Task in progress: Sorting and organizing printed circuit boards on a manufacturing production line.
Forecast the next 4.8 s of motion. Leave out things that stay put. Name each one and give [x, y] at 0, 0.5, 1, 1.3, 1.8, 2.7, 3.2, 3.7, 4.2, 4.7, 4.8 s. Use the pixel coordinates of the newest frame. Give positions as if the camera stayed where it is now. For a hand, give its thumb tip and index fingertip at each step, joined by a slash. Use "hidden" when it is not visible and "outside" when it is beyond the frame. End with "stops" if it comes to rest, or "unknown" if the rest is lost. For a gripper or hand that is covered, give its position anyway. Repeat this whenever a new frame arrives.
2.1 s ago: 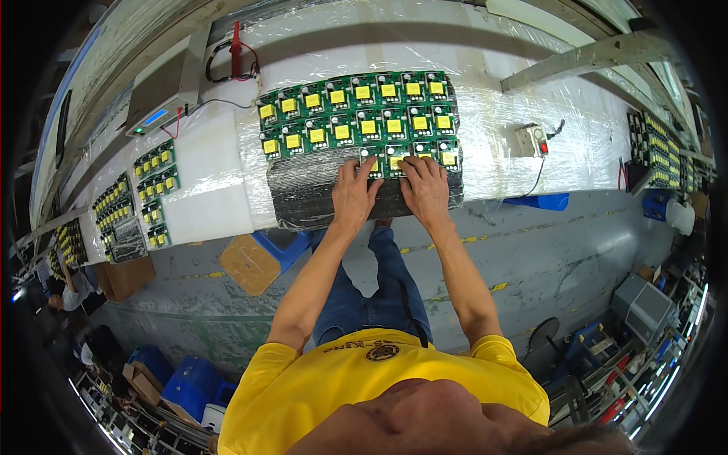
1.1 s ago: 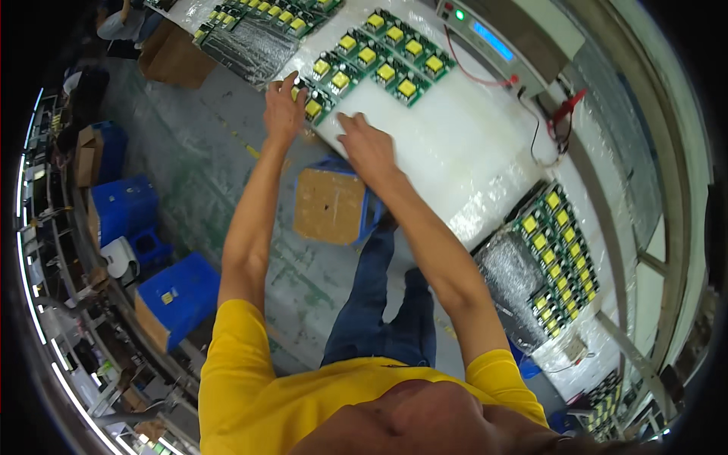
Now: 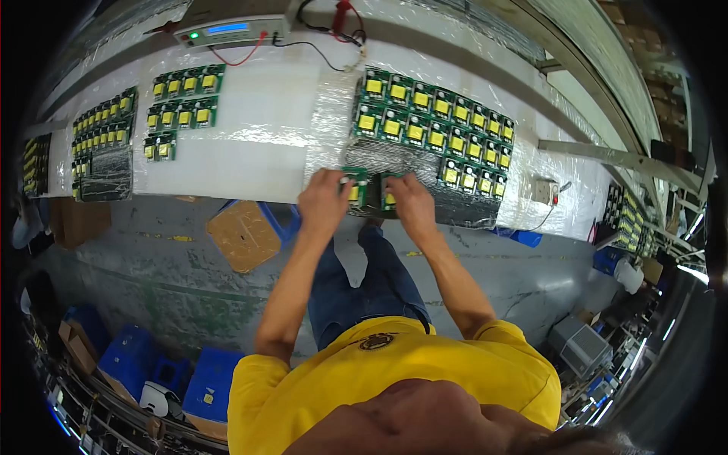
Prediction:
green circuit board with yellow transformer: [355, 190] [400, 172] [411, 168] stops
green circuit board with yellow transformer: [390, 196] [424, 175] [431, 171] stops
green circuit board with yellow transformer: [150, 150] [150, 150] [150, 150] [150, 150] [151, 156] [266, 175] [363, 162] stops
green circuit board with yellow transformer: [165, 149] [165, 149] [165, 149] [165, 149] [165, 149] [354, 184] [388, 163] stops
green circuit board with yellow transformer: [184, 117] [184, 117] [184, 117] [184, 117] [184, 117] [184, 117] [184, 117] [184, 117] [191, 115] [225, 140] [270, 181]
green circuit board with yellow transformer: [204, 115] [204, 115] [204, 115] [204, 115] [204, 115] [204, 115] [204, 115] [204, 115] [207, 116] [257, 155] [310, 192]
left hand: [350, 182]/[341, 177] [396, 194]/[398, 171] [403, 187]/[412, 163] [382, 193]/[380, 173] [157, 149]/[148, 143] [259, 177]/[254, 171] [357, 155]/[355, 148] [361, 157]/[356, 141] [201, 109]/[195, 101] [221, 139]/[217, 138] [270, 182]/[264, 179]
right hand: [388, 192]/[385, 181] [423, 193]/[424, 180] [426, 187]/[430, 175] [416, 193]/[418, 180] [204, 159]/[193, 147] [359, 182]/[354, 173] [382, 171]/[382, 153] [385, 175]/[390, 154] [220, 115]/[220, 104] [261, 156]/[259, 146] [315, 195]/[311, 181]

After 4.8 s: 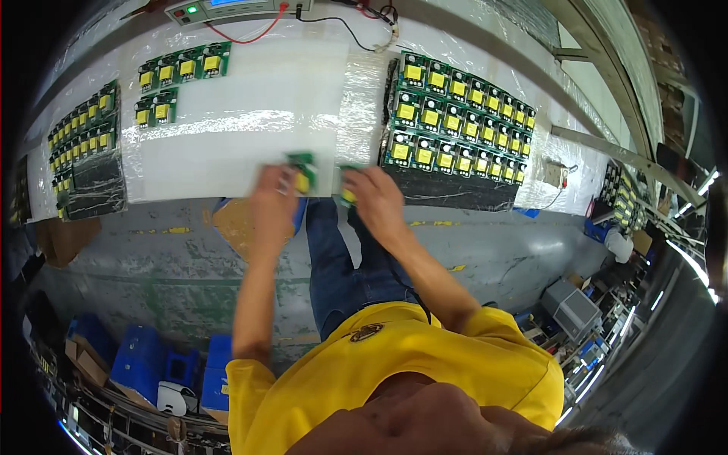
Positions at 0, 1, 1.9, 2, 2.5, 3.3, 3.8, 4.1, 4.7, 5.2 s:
green circuit board with yellow transformer: [300, 176] [396, 188] stops
green circuit board with yellow transformer: [349, 188] [415, 190] stops
green circuit board with yellow transformer: [142, 116] [142, 116] [142, 116] [142, 116] [155, 96] [414, 223] [426, 189] [419, 188] hidden hidden
green circuit board with yellow transformer: [162, 111] [162, 111] [162, 111] [162, 111] [171, 99] [447, 218] [454, 195] [448, 194] [464, 196] [464, 196]
left hand: [297, 176]/[289, 172] [390, 178]/[386, 173] [370, 174]/[361, 160] [286, 147]/[277, 136] [157, 92]/[151, 84] [409, 219]/[404, 212] [430, 183]/[426, 178] [424, 179]/[419, 174] [281, 110]/[275, 100] [197, 54]/[195, 47]
right hand: [351, 189]/[347, 174] [411, 186]/[411, 175] [404, 176]/[406, 162] [358, 158]/[355, 145] [169, 91]/[169, 85] [446, 214]/[448, 204] [451, 190]/[453, 181] [444, 189]/[446, 179] [370, 143]/[367, 127] [216, 49]/[221, 45]

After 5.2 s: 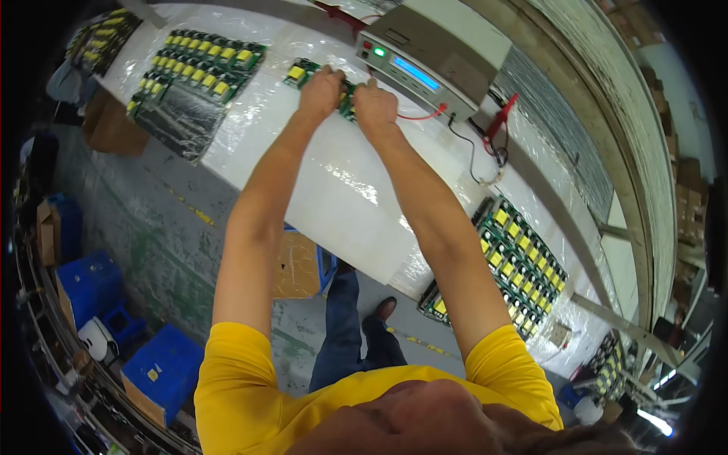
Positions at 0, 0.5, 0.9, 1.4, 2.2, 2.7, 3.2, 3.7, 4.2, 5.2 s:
green circuit board with yellow transformer: [338, 93] [413, 232] [492, 345] [486, 326] [494, 332] stops
green circuit board with yellow transformer: [355, 105] [453, 288] [503, 349] [500, 334] stops
green circuit board with yellow transformer: [297, 73] [297, 73] [297, 73] [297, 73] [297, 73] [300, 78] [291, 79] [445, 253] [511, 349] [514, 343]
green circuit board with yellow transformer: [312, 77] [312, 77] [312, 77] [312, 77] [312, 77] [312, 77] [312, 98] [486, 337] [519, 354] [521, 347]
left hand: [339, 88]/[340, 81] [398, 224]/[396, 216] [488, 337]/[489, 333] [485, 319]/[486, 314] [478, 302]/[481, 291] [305, 75]/[302, 56] [285, 68]/[288, 67] [425, 242]/[427, 233] [507, 341]/[509, 336] [449, 378]/[443, 372]
right hand: [358, 97]/[362, 97] [448, 284]/[454, 273] [498, 344]/[503, 337] [496, 330]/[501, 323] [508, 306]/[513, 300] [331, 111]/[332, 95] [313, 93]/[314, 93] [481, 327]/[485, 318] [514, 346]/[516, 342] [492, 356]/[495, 350]

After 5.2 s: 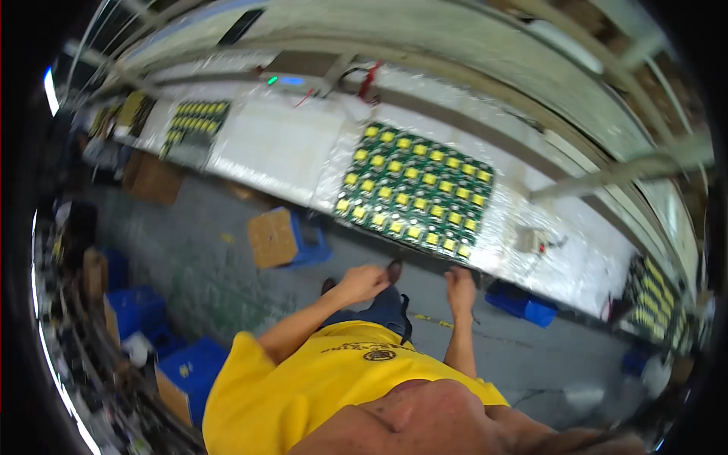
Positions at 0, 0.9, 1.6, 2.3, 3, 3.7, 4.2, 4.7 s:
left hand: [383, 286]/[379, 283] [243, 355]/[244, 352] [298, 355]/[302, 342] [265, 343]/[269, 337] [253, 364]/[260, 364] [281, 397]/[275, 401] [255, 370]/[260, 368] [288, 337]/[287, 333]
right hand: [449, 275]/[453, 271] [287, 359]/[289, 353] [320, 356]/[322, 353] [323, 336]/[324, 338] [318, 350]/[322, 348] [313, 345]/[313, 334] stops

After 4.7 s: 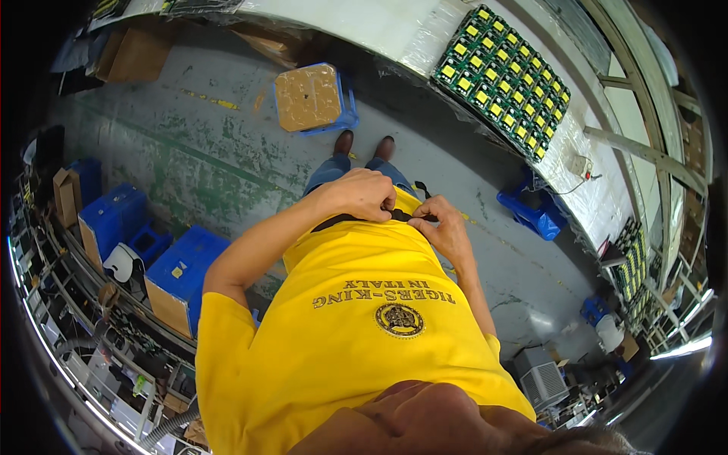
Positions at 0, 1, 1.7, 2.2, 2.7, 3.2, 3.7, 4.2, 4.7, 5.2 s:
left hand: [385, 214]/[379, 208] [380, 215]/[371, 209] [395, 200]/[391, 208] [392, 212]/[383, 219] [392, 221]/[385, 225] [398, 219]/[390, 224] [396, 232]/[394, 222] [394, 231]/[390, 219] [397, 225]/[394, 216] [395, 214]/[389, 205]
right hand: [415, 219]/[416, 213] [409, 219]/[412, 220] [400, 213]/[397, 205] [395, 226]/[394, 217] [392, 230]/[397, 217] [402, 239]/[405, 227] [404, 243]/[410, 230] [400, 239]/[404, 228] [405, 238]/[408, 224] [410, 235]/[411, 223]

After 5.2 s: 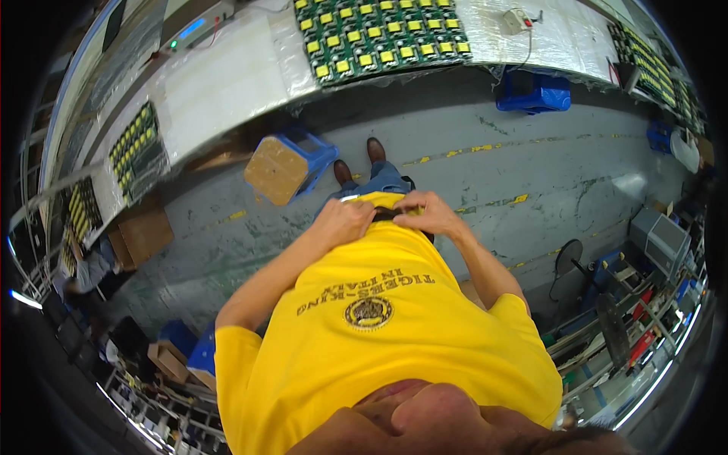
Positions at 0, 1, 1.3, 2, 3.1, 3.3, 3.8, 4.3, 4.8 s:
left hand: [372, 214]/[363, 211] [350, 212]/[348, 209] [327, 229]/[326, 220] [288, 266]/[290, 266] [335, 241]/[334, 236] [339, 222]/[336, 219] [360, 200]/[357, 197] [360, 208]/[353, 204] [348, 208]/[343, 203]
right hand: [397, 221]/[395, 209] [403, 199]/[399, 189] [394, 214]/[395, 207] [379, 142]/[382, 138] [356, 243]/[358, 233] [359, 227]/[360, 215] [372, 204]/[373, 191] [368, 210]/[368, 207] [366, 217]/[367, 210]

